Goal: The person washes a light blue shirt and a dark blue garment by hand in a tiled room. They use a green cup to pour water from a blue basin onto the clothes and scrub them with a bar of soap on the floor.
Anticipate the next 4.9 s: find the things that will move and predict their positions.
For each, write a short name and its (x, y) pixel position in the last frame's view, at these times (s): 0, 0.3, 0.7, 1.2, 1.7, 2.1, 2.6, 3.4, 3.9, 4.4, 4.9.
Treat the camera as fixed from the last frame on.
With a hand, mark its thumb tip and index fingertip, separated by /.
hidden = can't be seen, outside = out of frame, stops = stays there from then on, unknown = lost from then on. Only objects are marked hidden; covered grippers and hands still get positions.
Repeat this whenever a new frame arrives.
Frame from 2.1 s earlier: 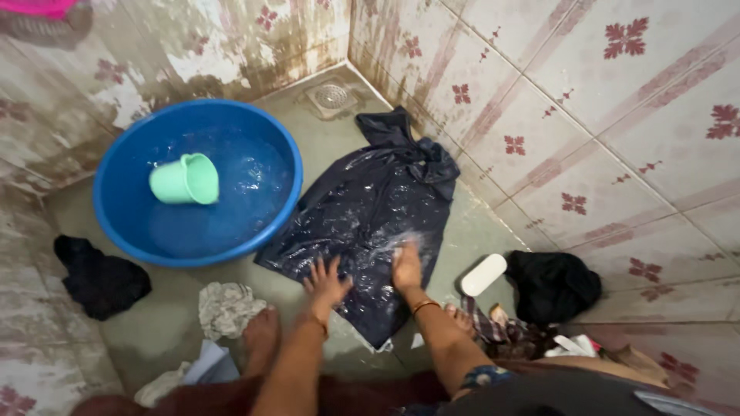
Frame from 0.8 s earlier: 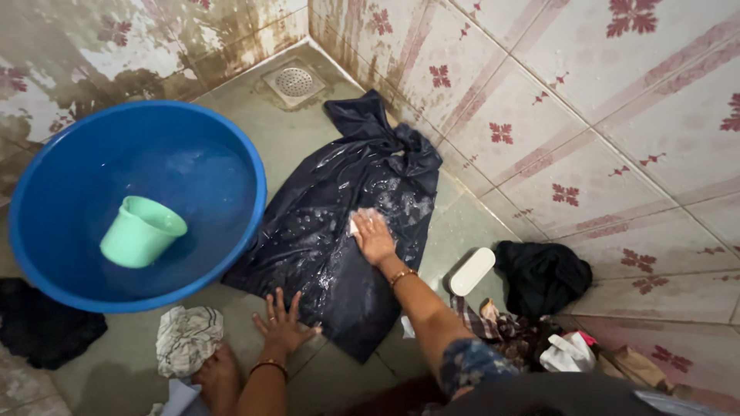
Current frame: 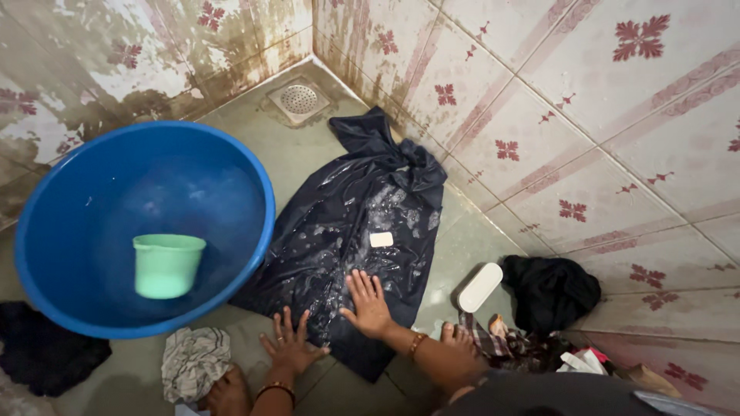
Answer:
small white soap bar: (382, 239) (395, 202) (384, 221) (392, 290) (384, 320) (363, 312) (396, 220) (331, 232) (251, 246) stops
left hand: (328, 354)/(305, 312) (329, 354)/(305, 312) (329, 353)/(304, 311) (331, 353)/(307, 312) (332, 349)/(309, 310) (334, 349)/(310, 310) (339, 297)/(333, 274) (316, 310)/(311, 291) (266, 326)/(253, 312) (262, 327)/(248, 312) (260, 328)/(247, 312)
right hand: (343, 295)/(355, 265) (362, 234)/(384, 204) (366, 238)/(376, 217) (384, 294)/(384, 282) (384, 300)/(397, 278) (370, 312)/(367, 290) (375, 232)/(383, 214) (361, 278)/(350, 263) (284, 309)/(279, 280) (279, 310)/(272, 286) (274, 305)/(265, 279)

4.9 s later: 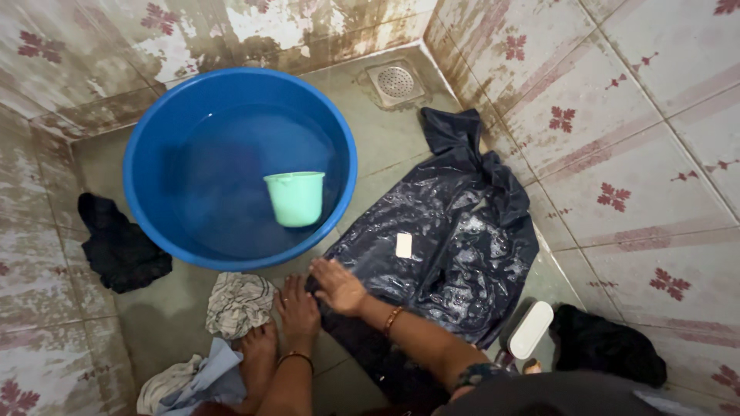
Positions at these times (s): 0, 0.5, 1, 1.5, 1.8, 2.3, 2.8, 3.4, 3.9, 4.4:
dark blue trousers: (437, 243) (437, 243) (437, 243) (437, 243) (437, 243) (437, 243) (437, 243) (450, 252) (446, 256) (429, 268)
small white soap bar: (404, 245) (404, 245) (377, 259) (352, 273) (444, 177) (468, 213) (371, 269) (434, 281) (481, 290) (538, 333)
left hand: (309, 296)/(302, 277) (310, 294)/(305, 276) (311, 294)/(304, 276) (309, 294)/(304, 276) (311, 298)/(311, 279) (309, 298)/(310, 279) (312, 299)/(307, 278) (384, 240)/(382, 218) (431, 292)/(427, 265) (393, 308)/(394, 290)
right hand: (328, 279)/(327, 251) (362, 282)/(368, 260) (340, 284)/(334, 261) (343, 253)/(350, 227) (407, 194)/(414, 178) (417, 228)/(440, 210) (339, 270)/(334, 247) (348, 290)/(351, 270) (438, 255)/(438, 242) (464, 261)/(464, 263)

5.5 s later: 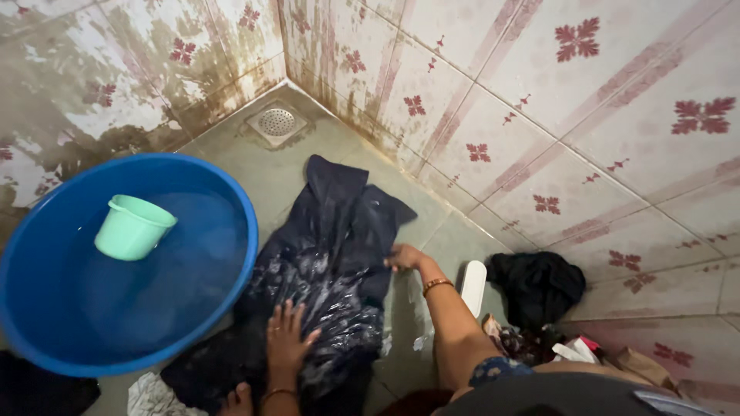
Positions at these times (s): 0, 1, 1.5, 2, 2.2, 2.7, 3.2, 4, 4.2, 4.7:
small white soap bar: hidden hidden (364, 241) (347, 221) (306, 234) hidden hidden (323, 175) (286, 249) (319, 195)
left hand: (321, 329)/(300, 299) (373, 358)/(372, 352) (308, 294)/(301, 272) (311, 296)/(309, 289) (228, 242)/(233, 237) (225, 216)/(238, 224) (270, 312)/(254, 294) (268, 314)/(255, 303) stops
right hand: (382, 255)/(385, 254) (408, 178)/(408, 168) (347, 262)/(345, 250) (347, 222)/(344, 210) (304, 228)/(301, 221) (304, 235)/(300, 233) (287, 266)/(276, 252) (290, 197)/(303, 173) (273, 274)/(267, 242) (292, 236)/(303, 208)

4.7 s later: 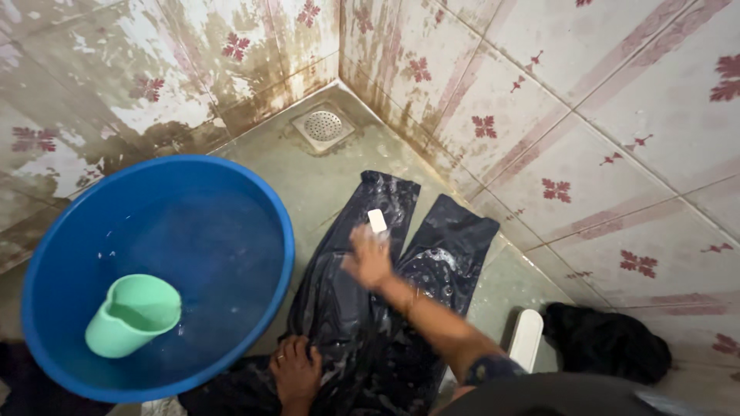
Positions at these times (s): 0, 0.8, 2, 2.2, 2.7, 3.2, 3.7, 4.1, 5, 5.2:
dark blue trousers: (370, 306) (370, 306) (370, 306) (370, 306) (370, 306) (370, 306) (398, 306) (380, 324) (395, 284) (397, 270)
small white soap bar: (377, 221) (369, 288) (452, 238) (441, 228) (466, 243) (442, 294) (414, 355) outside stops
left hand: (312, 347)/(301, 337) (315, 348)/(304, 337) (318, 352)/(307, 343) (319, 351)/(308, 342) (321, 352)/(309, 342) (324, 350)/(313, 340) (357, 359)/(353, 346) outside/(321, 379) (393, 323)/(370, 287) (398, 299)/(379, 263)
right hand: (343, 263)/(358, 232) (349, 314)/(360, 272) (443, 255)/(448, 240) (429, 240)/(439, 225) (453, 256)/(460, 239) (449, 267)/(470, 250) (410, 365)/(409, 358) (247, 405)/(253, 376) (416, 259)/(427, 245) (404, 229)/(415, 210)

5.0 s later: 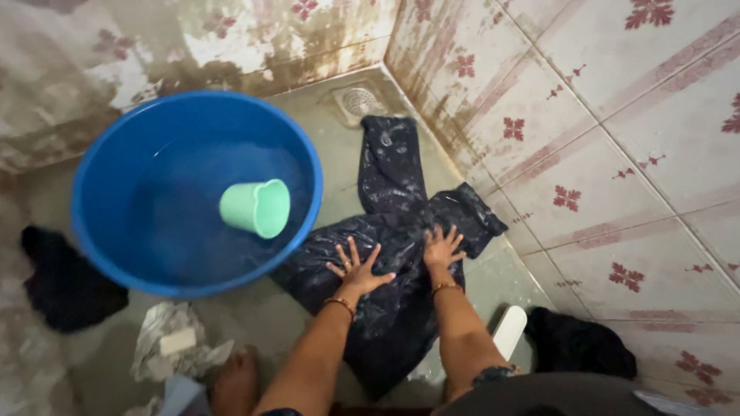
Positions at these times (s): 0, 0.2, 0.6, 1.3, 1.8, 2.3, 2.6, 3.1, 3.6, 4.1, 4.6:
dark blue trousers: (395, 254) (400, 241) (400, 239) (408, 232) (405, 242) stops
white oval scrub brush: (509, 332) (509, 332) (509, 332) (509, 332) (456, 282) (377, 304) (403, 321) (375, 307) (375, 315) (428, 279) (385, 344)
left hand: (394, 279)/(377, 246) (401, 261)/(389, 227) (402, 264)/(394, 230) (381, 262)/(372, 222) (372, 333)/(369, 306) (338, 290)/(341, 283) (235, 243)/(229, 240) (379, 271)/(380, 280) (365, 361)/(356, 304) (360, 366)/(355, 302) (367, 344)/(356, 291)
right hand: (424, 229)/(436, 221) (418, 202)/(432, 186) (441, 171)/(444, 172) (455, 214)/(471, 199) (449, 306)/(462, 286) (366, 331)/(374, 311) (355, 325)/(356, 310) (353, 262)/(342, 265) (375, 348)/(378, 316) (417, 310)/(422, 298) (407, 353)/(406, 334)

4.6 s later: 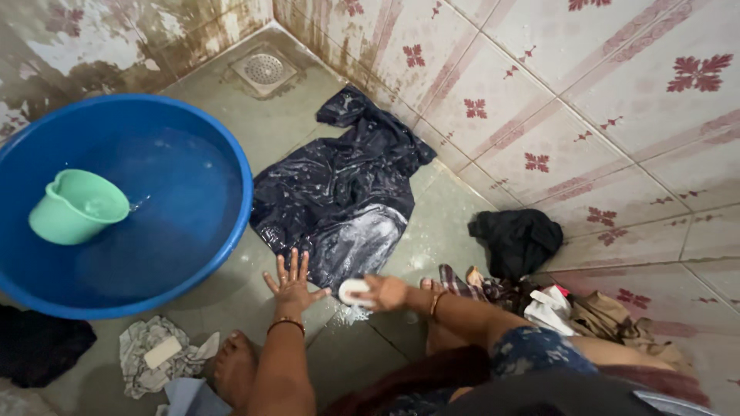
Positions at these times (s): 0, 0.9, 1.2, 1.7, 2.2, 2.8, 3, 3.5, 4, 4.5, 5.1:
dark blue trousers: (341, 194) (341, 194) (341, 194) (341, 194) (341, 194) (341, 194) (341, 194) (341, 194) (355, 212) stops
white oval scrub brush: (356, 292) (380, 260) (394, 232) (346, 257) (337, 243) (324, 242) (370, 189) (387, 192) (390, 228) (289, 243) (268, 260)
left hand: (331, 295)/(306, 252) (329, 281)/(306, 249) (329, 279)/(306, 247) (326, 285)/(308, 249) (327, 285)/(307, 251) (326, 284)/(305, 256) (328, 282)/(305, 250) (340, 278)/(335, 244) (400, 332)/(405, 307) (268, 279)/(264, 262) (255, 269)/(249, 264)
right hand: (369, 290)/(365, 275) (374, 282)/(370, 268) (377, 253)/(378, 240) (369, 239)/(372, 224) (348, 241)/(362, 226) (330, 246)/(341, 229) (357, 211)/(371, 206) (379, 208)/(384, 186) (390, 244)/(388, 216) (286, 267)/(281, 250) (275, 278)/(270, 262)

